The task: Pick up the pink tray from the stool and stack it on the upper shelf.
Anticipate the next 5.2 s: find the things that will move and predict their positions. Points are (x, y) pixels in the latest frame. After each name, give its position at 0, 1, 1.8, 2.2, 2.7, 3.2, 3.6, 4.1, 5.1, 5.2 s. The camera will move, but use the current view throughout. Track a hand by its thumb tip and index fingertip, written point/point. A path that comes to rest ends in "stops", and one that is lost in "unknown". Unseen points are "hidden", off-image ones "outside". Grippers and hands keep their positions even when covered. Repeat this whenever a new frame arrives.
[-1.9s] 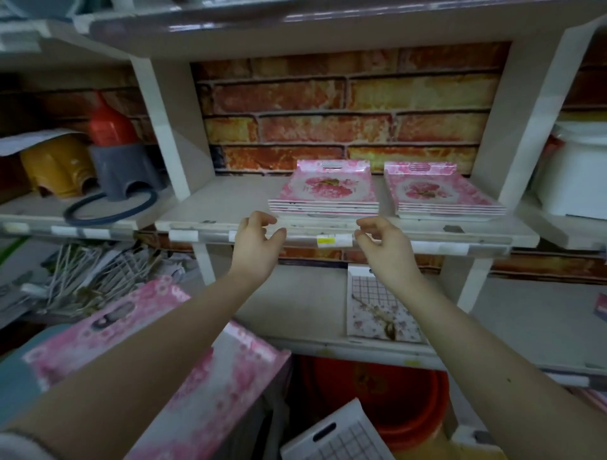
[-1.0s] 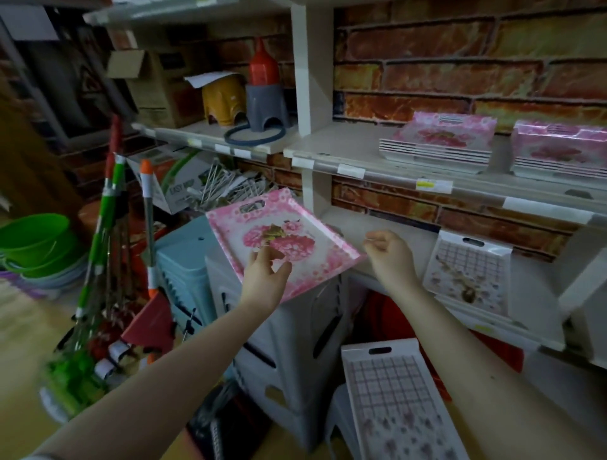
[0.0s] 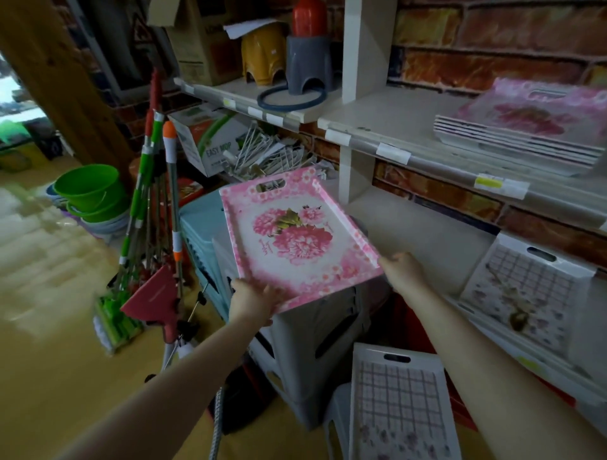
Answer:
pink floral tray: (297, 237) (318, 210) (418, 192) (491, 201) (534, 192) (556, 130) (543, 106) (530, 81) (526, 89) (527, 89)
left hand: (280, 288)/(254, 284) (274, 283)/(247, 260) (321, 240)/(315, 209) (364, 241)/(363, 206) (402, 233)/(397, 200) (437, 168)/(436, 149) (452, 129)/(452, 131) (462, 81)/(459, 82) (468, 76)/(464, 83) (468, 76)/(463, 83)
right hand: (379, 257)/(384, 264) (397, 268)/(399, 279) (495, 307)/(505, 347) (570, 349)/(583, 395) outside outside outside outside outside outside

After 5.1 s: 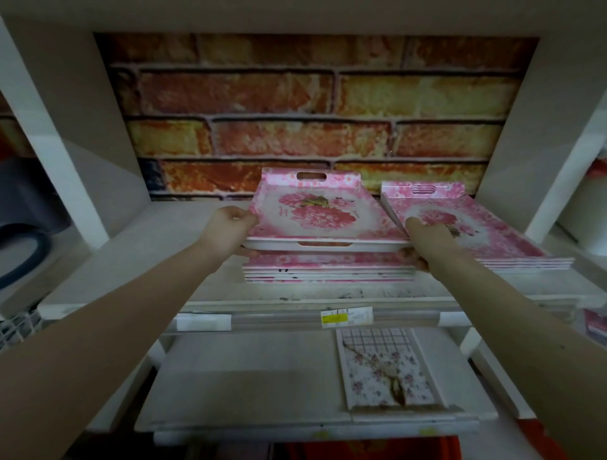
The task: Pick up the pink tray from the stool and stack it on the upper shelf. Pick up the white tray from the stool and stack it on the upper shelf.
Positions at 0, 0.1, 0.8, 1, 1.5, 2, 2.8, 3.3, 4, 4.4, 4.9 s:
pink floral tray: (321, 212) (321, 212) (324, 224) (324, 225) (327, 233) (327, 233) (327, 233) hidden hidden hidden hidden
left hand: (259, 212)/(257, 219) (259, 211)/(257, 219) (262, 237)/(257, 242) (263, 239)/(256, 236) (306, 270)/(305, 259) (448, 456)/(442, 431) outside outside outside outside outside
right hand: (410, 219)/(407, 239) (409, 218)/(406, 236) (397, 244)/(414, 261) (398, 246)/(406, 270) (415, 280)/(420, 271) outside/(549, 424) outside outside outside outside outside

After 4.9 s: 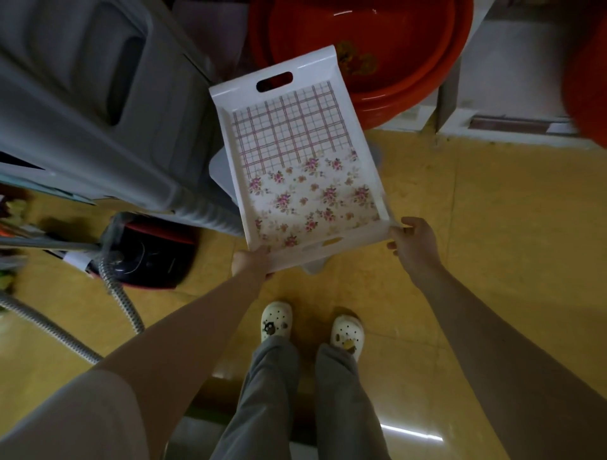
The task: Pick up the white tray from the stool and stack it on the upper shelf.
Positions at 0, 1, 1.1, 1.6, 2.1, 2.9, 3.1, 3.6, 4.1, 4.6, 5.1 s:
white plaid floral tray: (300, 166) (320, 154) (321, 143) (348, 58) outside outside outside outside outside outside outside
left hand: (264, 243)/(256, 253) (210, 230)/(209, 237) (203, 219)/(202, 226) (167, 120)/(165, 126) outside outside outside outside outside outside outside
right hand: (392, 226)/(403, 216) (379, 231)/(379, 242) (378, 222)/(379, 234) (388, 136)/(380, 164) outside/(441, 18) outside outside outside outside outside outside

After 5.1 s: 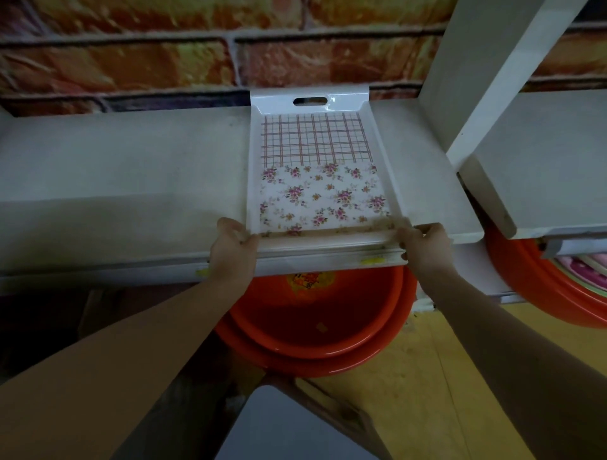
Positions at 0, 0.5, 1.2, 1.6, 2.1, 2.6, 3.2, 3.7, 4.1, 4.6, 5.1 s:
white plaid floral tray: (319, 169) (320, 179) (311, 212) (306, 214) hidden hidden hidden hidden hidden hidden hidden
left hand: (252, 233)/(242, 231) (258, 244)/(256, 245) (223, 274)/(215, 275) (165, 313)/(161, 305) unknown
right hand: (399, 226)/(406, 232) (401, 233)/(402, 238) (397, 280)/(397, 300) (445, 337)/(457, 374) unknown

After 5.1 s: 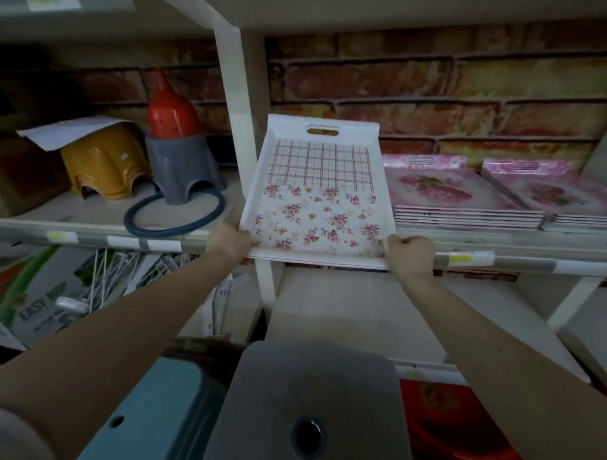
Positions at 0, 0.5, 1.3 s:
left hand: (244, 232)/(245, 238) (251, 206)/(250, 217) (262, 199)/(256, 213)
right hand: (395, 239)/(401, 255) (367, 214)/(366, 225) (357, 212)/(364, 224)

